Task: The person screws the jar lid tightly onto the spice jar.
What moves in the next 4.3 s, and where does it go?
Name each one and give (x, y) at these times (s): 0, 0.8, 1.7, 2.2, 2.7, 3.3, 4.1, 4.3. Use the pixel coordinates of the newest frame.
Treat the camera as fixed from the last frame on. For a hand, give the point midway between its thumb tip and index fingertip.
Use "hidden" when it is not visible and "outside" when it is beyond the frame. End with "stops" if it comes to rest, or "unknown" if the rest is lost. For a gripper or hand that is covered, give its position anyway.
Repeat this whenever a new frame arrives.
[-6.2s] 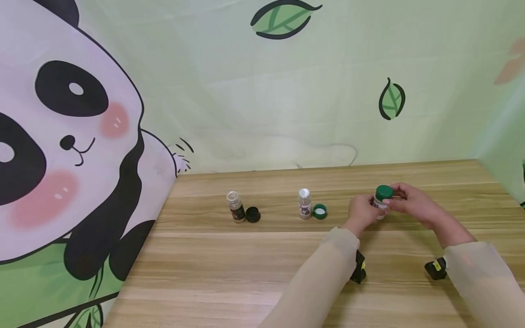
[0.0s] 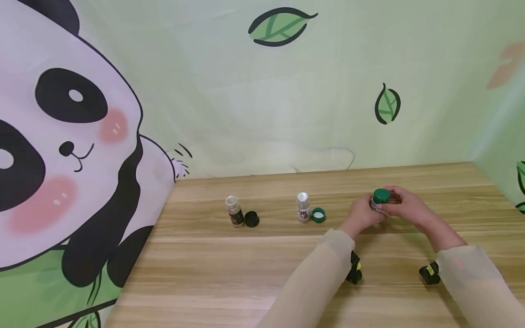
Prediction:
right hand: (367, 195) (373, 192) (377, 197) (370, 205) (353, 210) (338, 213) (327, 214) (325, 213)

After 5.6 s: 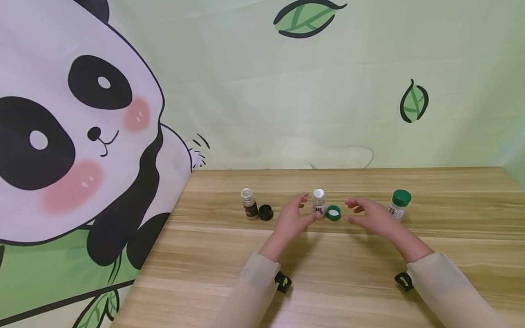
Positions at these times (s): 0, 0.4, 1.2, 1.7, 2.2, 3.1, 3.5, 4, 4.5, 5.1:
green jar lid: (333, 212) (333, 212) (333, 212) (333, 211) (333, 211) (334, 211) (335, 210) (334, 199) (333, 195) (331, 192)
right hand: (335, 206) (333, 206) (327, 209) (324, 207) (324, 208) (323, 211) (324, 208) (323, 198) (322, 194) (319, 192)

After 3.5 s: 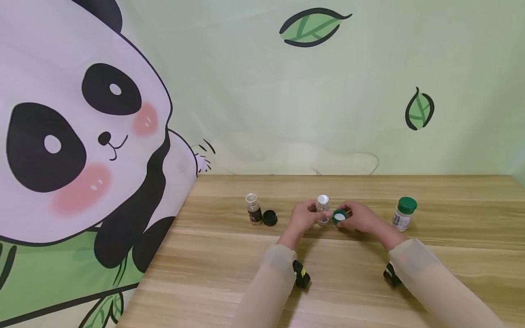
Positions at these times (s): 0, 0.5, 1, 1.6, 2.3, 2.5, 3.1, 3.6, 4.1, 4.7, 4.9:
green jar lid: (340, 216) (339, 205) (337, 201) (336, 198) (332, 196) (330, 195) (325, 196) stops
right hand: (328, 214) (328, 204) (327, 200) (323, 197) (320, 196) (318, 196) (313, 197) stops

